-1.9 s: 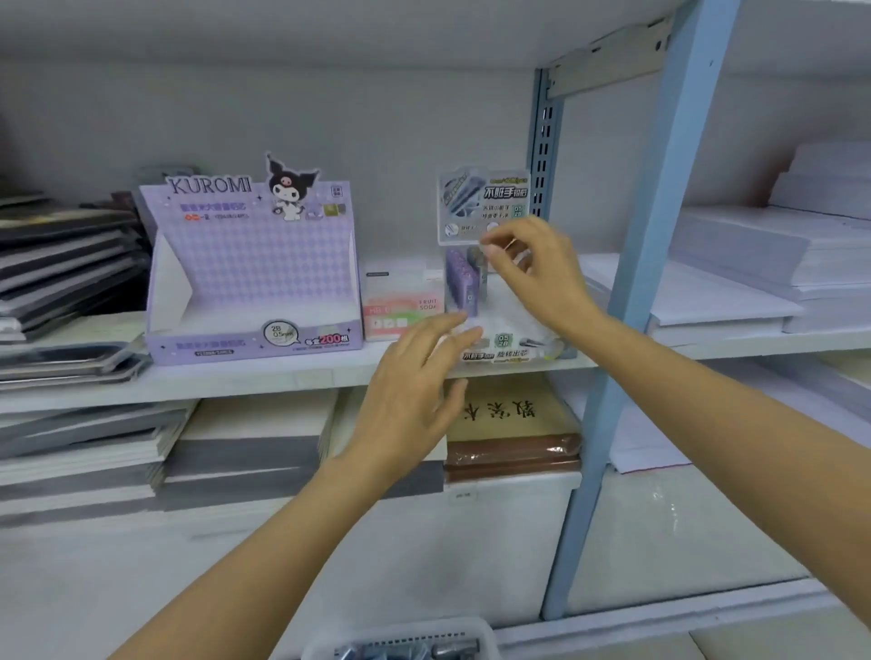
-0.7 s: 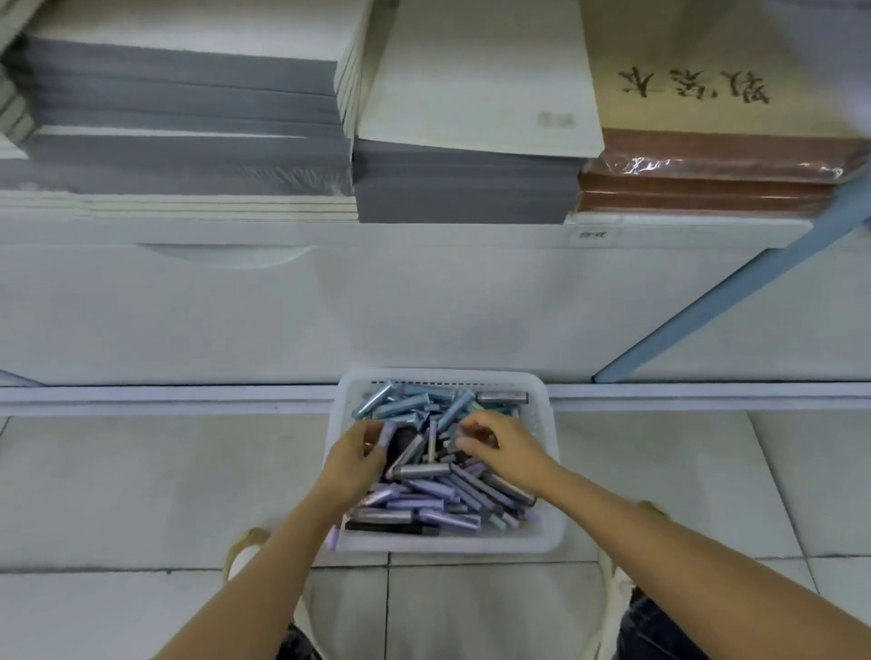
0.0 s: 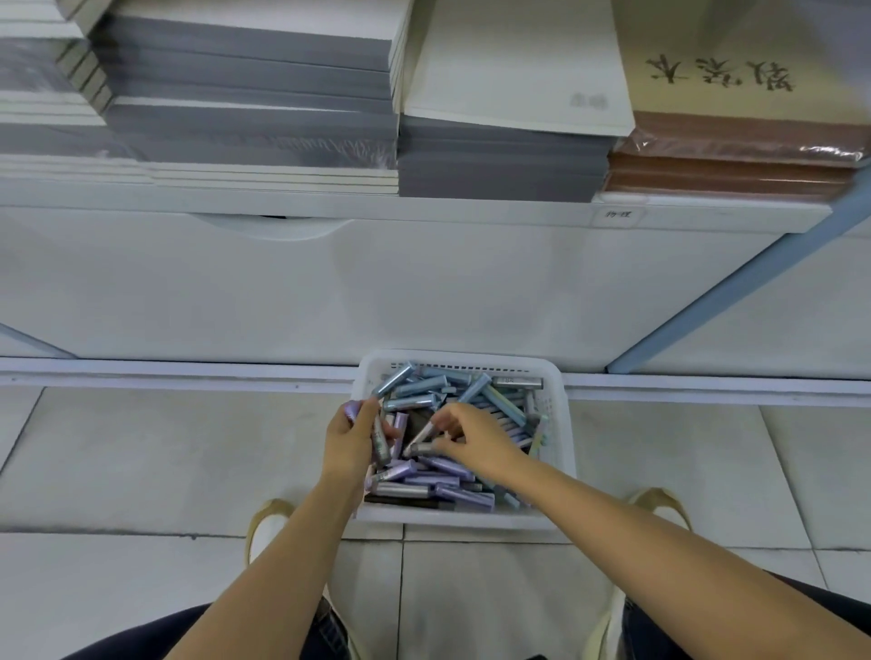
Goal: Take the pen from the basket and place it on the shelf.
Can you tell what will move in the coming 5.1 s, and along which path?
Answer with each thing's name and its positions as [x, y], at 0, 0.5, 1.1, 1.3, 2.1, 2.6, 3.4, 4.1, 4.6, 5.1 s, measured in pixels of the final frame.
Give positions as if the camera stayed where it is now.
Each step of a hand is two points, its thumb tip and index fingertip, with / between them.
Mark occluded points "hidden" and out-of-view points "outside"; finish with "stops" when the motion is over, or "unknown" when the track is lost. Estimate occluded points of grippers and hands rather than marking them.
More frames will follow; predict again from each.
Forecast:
silver lead tube: hidden [442, 418] [473, 273] [521, 223] hidden hidden outside hidden hidden hidden
purple lead tube: hidden hidden [435, 310] [450, 273] hidden hidden hidden hidden hidden hidden
silver lead tube: [380, 440] [389, 445] [414, 320] [433, 301] outside hidden hidden hidden hidden hidden
purple lead tube: [354, 412] [372, 437] [395, 321] [407, 296] hidden hidden hidden outside hidden hidden
left hand: [373, 401]/[372, 421] [407, 425]/[403, 440] [429, 276]/[448, 332] [440, 231]/[475, 264] unknown
right hand: [431, 440]/[432, 422] [431, 425]/[437, 435] [462, 276]/[445, 272] [492, 206]/[484, 200] unknown

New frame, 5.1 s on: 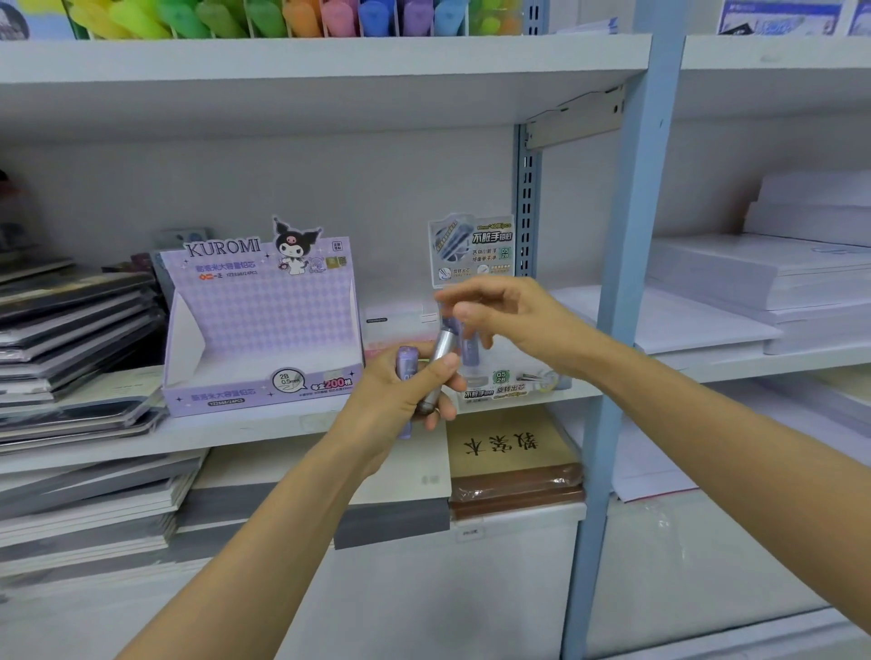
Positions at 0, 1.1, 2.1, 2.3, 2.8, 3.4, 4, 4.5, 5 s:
silver lead tube: [437, 367] [480, 370] [487, 318] [485, 325] hidden hidden hidden hidden hidden
purple lead tube: [407, 385] [431, 354] [438, 360] [440, 358] [463, 348] [477, 340] [472, 356] [472, 356] hidden
left hand: [456, 354]/[460, 354] [489, 350]/[478, 352] [451, 350]/[451, 347] [453, 352]/[451, 348] [469, 345]/[480, 344] [451, 414]/[469, 374] [448, 424]/[467, 373] outside outside
right hand: [454, 311]/[435, 299] [459, 328]/[459, 320] [496, 296]/[486, 285] [487, 305]/[479, 302] [474, 318]/[452, 300] [483, 320]/[473, 310] [474, 340]/[474, 329] outside outside

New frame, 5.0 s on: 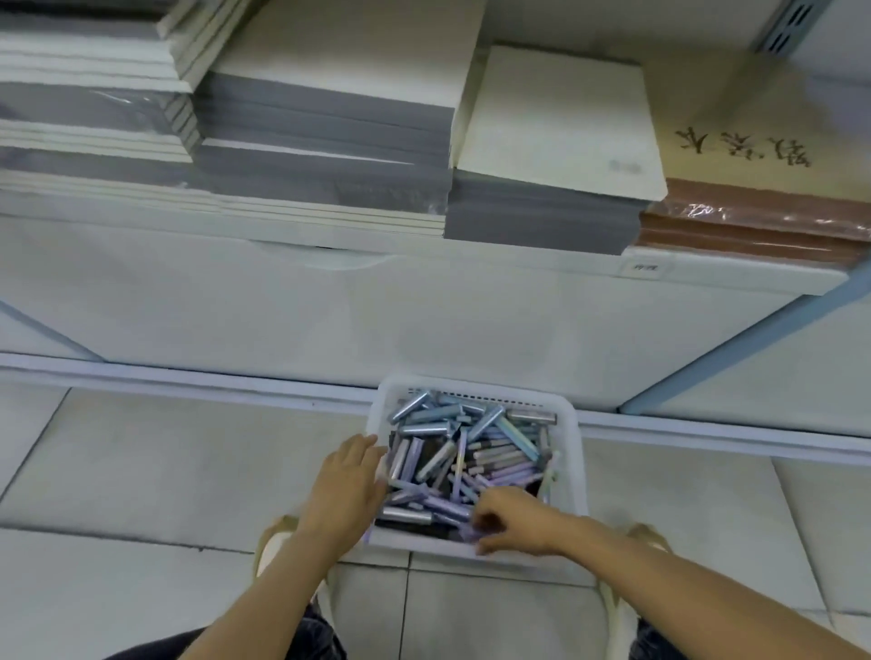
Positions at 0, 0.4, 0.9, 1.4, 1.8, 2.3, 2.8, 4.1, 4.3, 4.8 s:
silver lead tube: [406, 516] [406, 516] [406, 516] [406, 516] [400, 513] [402, 485] [443, 352] hidden outside outside
purple lead tube: hidden hidden hidden hidden hidden hidden [427, 374] hidden outside hidden
purple lead tube: hidden [434, 434] [376, 462] [364, 440] [339, 447] [344, 450] [387, 372] hidden hidden hidden
left hand: [385, 471]/[388, 443] [439, 455]/[443, 431] [383, 463]/[390, 473] [394, 438]/[391, 444] [365, 456]/[363, 465] [366, 451]/[363, 474] [435, 359]/[438, 375] unknown
right hand: [472, 545]/[481, 536] [430, 438]/[428, 428] [435, 515]/[438, 504] [395, 473]/[395, 444] [408, 507]/[412, 486] [409, 496]/[414, 498] [442, 375]/[445, 395] unknown

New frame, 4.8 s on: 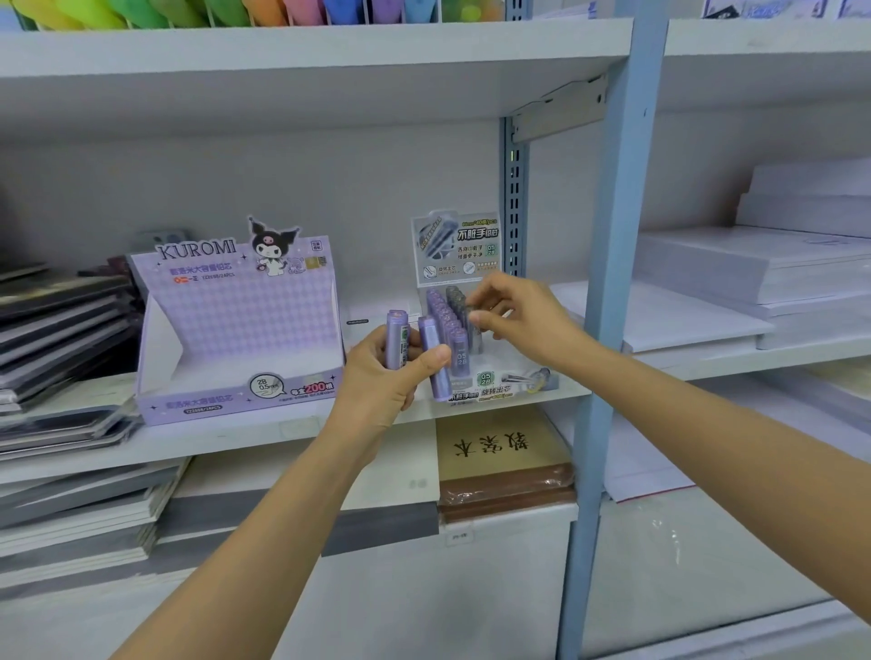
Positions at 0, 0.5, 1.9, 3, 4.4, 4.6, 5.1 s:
purple lead tube: [434, 358] [460, 356] [476, 296] [469, 293] [469, 293] [469, 293] hidden
purple lead tube: hidden hidden [416, 292] [436, 258] [474, 307] stops
purple lead tube: [396, 340] [418, 335] [397, 286] [389, 272] [420, 280] [424, 273] [482, 285]
left hand: [447, 344]/[430, 344] [470, 338]/[456, 341] [427, 282]/[430, 301] [424, 262]/[439, 275] [428, 297]/[426, 276] [430, 290]/[426, 266] [458, 343]/[459, 307]
right hand: [469, 315]/[470, 306] [455, 319]/[444, 309] [474, 282]/[469, 275] [454, 225]/[438, 228] [470, 295]/[468, 287] [468, 238]/[458, 234] [486, 258]/[480, 249]

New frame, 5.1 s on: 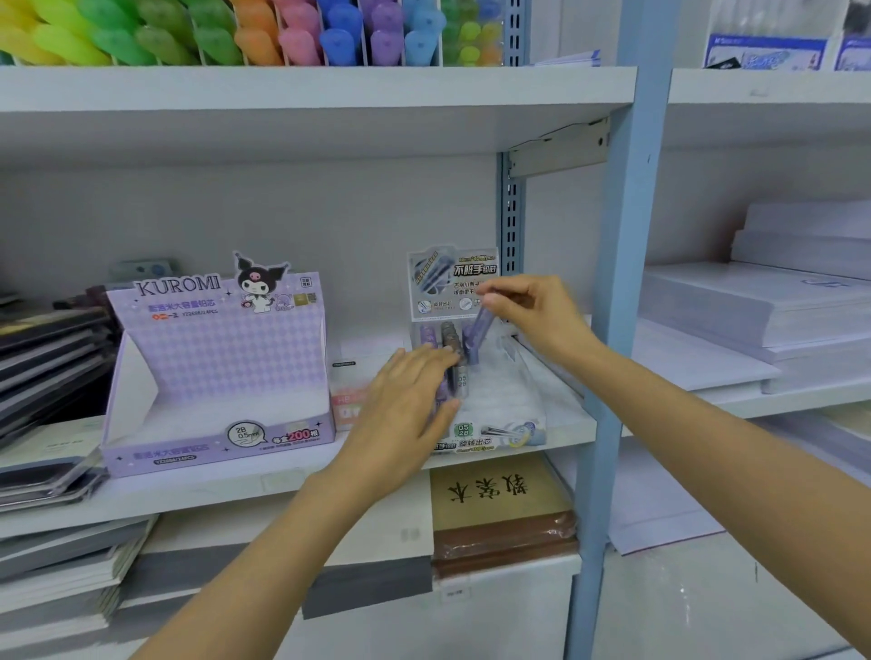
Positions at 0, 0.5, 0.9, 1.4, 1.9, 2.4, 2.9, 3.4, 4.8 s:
purple lead tube: [480, 325] [473, 350] stops
blue lead tube: hidden hidden hidden hidden hidden hidden hidden outside [475, 351]
blue lead tube: hidden hidden hidden hidden hidden hidden hidden outside [334, 525]
blue lead tube: hidden hidden hidden hidden hidden hidden hidden outside [335, 413]
blue lead tube: hidden hidden hidden hidden hidden hidden hidden outside [331, 453]
left hand: [456, 390]/[457, 350] [452, 393]/[457, 353] [435, 407]/[432, 350] outside outside outside outside outside [401, 416]/[377, 440]
right hand: [485, 298]/[478, 287] [467, 335]/[466, 319] [475, 336]/[471, 328] outside outside outside outside outside [488, 329]/[480, 315]

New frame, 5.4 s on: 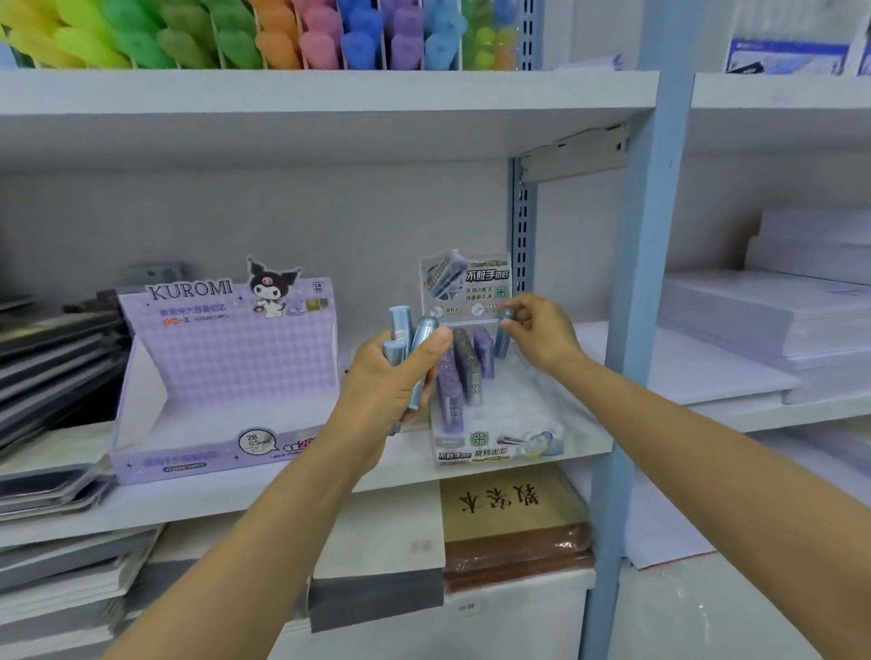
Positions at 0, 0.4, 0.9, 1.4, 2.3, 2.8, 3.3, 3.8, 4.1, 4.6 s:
blue lead tube: [421, 362] [424, 362] [440, 362] [503, 328] [510, 346] stops
blue lead tube: [401, 328] [410, 332] [423, 330] [444, 326] [449, 335] [463, 335] [475, 304] [477, 327] [508, 300] [512, 347]
blue lead tube: [393, 355] [401, 359] [413, 357] [428, 352] [411, 353] [417, 350] [405, 335] [412, 336] [429, 334] [433, 357]
left hand: [444, 326]/[426, 360] [457, 342]/[430, 359] [477, 357]/[456, 350] [486, 338]/[481, 346] [463, 337]/[456, 332] [471, 339]/[470, 330] [468, 321]/[461, 319] [467, 319]/[463, 309] [472, 314]/[472, 318] [439, 323]/[461, 321]
right hand: [504, 319]/[502, 307] [498, 328]/[502, 308] [492, 291]/[483, 296] [512, 300]/[491, 279] [513, 332]/[498, 314] [504, 317]/[500, 313] [506, 298]/[496, 291] [490, 309]/[484, 307] [511, 272]/[502, 264] [516, 332]/[514, 325]

